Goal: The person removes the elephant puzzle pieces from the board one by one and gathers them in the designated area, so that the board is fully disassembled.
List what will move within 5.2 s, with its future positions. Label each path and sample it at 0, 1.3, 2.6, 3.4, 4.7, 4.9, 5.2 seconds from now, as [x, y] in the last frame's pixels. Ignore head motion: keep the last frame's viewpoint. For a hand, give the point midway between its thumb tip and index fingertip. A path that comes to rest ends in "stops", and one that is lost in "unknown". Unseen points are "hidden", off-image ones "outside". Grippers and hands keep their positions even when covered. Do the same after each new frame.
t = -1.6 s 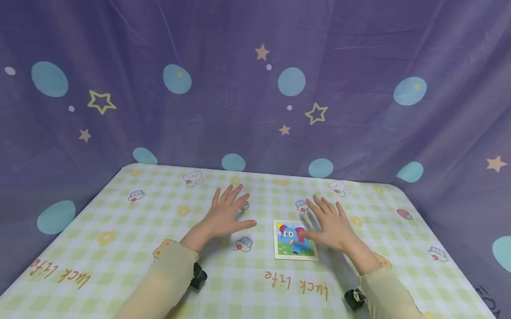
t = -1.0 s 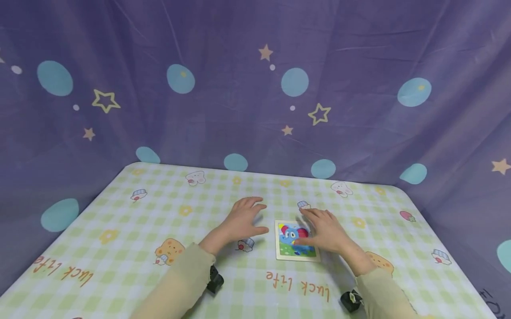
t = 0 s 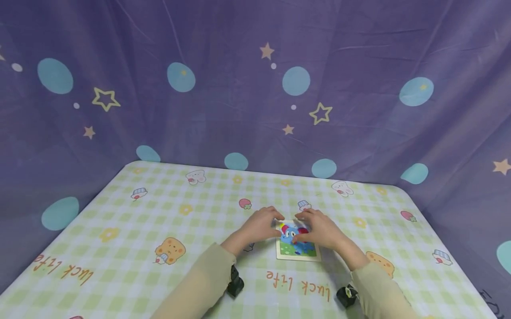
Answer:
yellow and red puzzle piece: [284, 228] [283, 228] [284, 227] [283, 226] [257, 216] [251, 215] [248, 216]
left hand: [277, 227] [280, 230] [280, 229] [278, 221] [251, 209] [246, 208] [243, 208]

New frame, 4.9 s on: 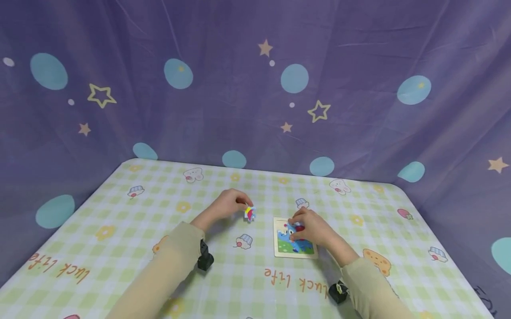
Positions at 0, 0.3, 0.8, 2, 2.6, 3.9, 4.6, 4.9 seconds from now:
left hand: [244, 206] [241, 206] [240, 207] [239, 207] [238, 208] [254, 216] [274, 233] [277, 235]

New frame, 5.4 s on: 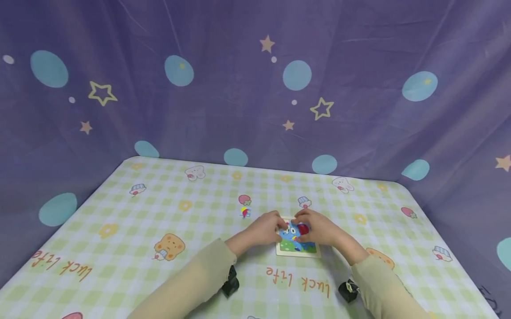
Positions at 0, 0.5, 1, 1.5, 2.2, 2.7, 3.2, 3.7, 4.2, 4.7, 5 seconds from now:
blue puzzle piece: [285, 236] [285, 235] [285, 234] [286, 234] [285, 233] [274, 229] [262, 228] [251, 228] [246, 226] stops
left hand: [279, 235] [279, 234] [279, 233] [279, 229] [278, 225] [267, 222] [253, 222] [242, 222] [237, 220] stops

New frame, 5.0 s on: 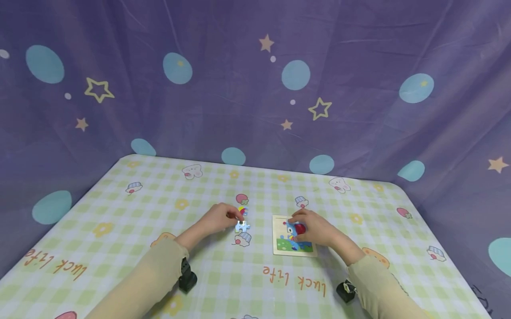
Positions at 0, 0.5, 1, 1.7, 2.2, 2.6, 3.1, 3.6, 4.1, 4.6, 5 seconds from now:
left hand: [234, 221] [234, 220] [234, 220] [239, 217] [262, 224] [276, 235] [278, 243] [278, 243] [277, 242] [276, 236] [268, 232]

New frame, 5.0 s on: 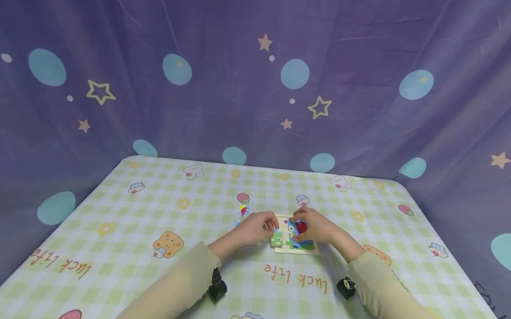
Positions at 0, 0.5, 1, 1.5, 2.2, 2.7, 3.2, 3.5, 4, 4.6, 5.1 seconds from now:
green puzzle piece: [277, 240] [262, 241] [251, 242] [240, 243] stops
left hand: [269, 231] [255, 232] [244, 234] [235, 235] [234, 235] [234, 235] [237, 233] [247, 233] [265, 234] [284, 225] [283, 224]

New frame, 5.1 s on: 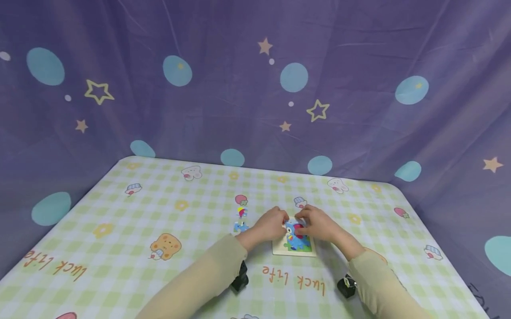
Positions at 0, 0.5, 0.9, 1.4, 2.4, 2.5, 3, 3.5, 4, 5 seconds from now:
light blue and pink puzzle piece: [291, 223] [291, 223] [291, 222] [292, 221] [278, 225] [275, 225] [255, 215] [237, 212] [228, 210] [225, 209]
left hand: [281, 226] [281, 225] [281, 223] [282, 219] [266, 218] [263, 218] [245, 209] [227, 206] [217, 203] [215, 204]

